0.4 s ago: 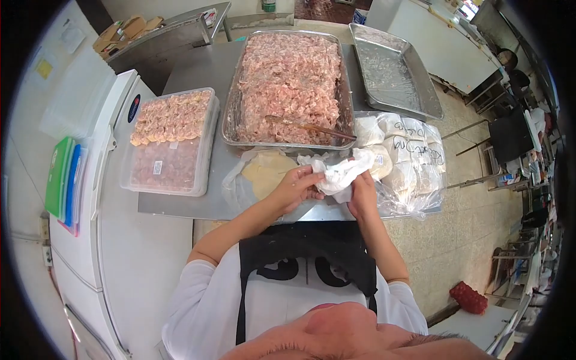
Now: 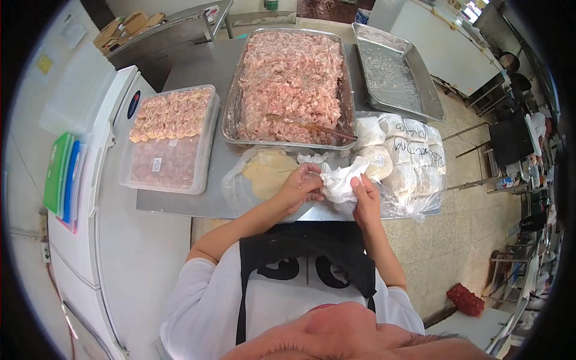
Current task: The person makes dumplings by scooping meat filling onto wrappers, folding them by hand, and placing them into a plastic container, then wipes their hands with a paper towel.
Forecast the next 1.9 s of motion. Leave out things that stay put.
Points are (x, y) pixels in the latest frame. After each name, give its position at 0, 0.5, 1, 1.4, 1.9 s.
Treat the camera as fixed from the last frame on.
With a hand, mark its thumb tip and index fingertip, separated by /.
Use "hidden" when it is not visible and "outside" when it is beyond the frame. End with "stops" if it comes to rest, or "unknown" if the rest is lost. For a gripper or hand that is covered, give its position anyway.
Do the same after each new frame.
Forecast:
large crumpled white paper towel: (342, 183) (357, 181) (376, 183) (388, 193) (382, 186)
small crumpled white paper towel: (311, 159) (314, 161) (337, 164) (352, 151) hidden
left hand: (320, 176)/(324, 172) (307, 164)/(309, 155) (331, 170)/(332, 161) (342, 173)/(353, 155) (347, 172)/(347, 146)
right hand: (351, 180)/(344, 171) (367, 171)/(362, 160) (387, 169)/(381, 158) (398, 181)/(394, 172) (393, 177)/(389, 165)

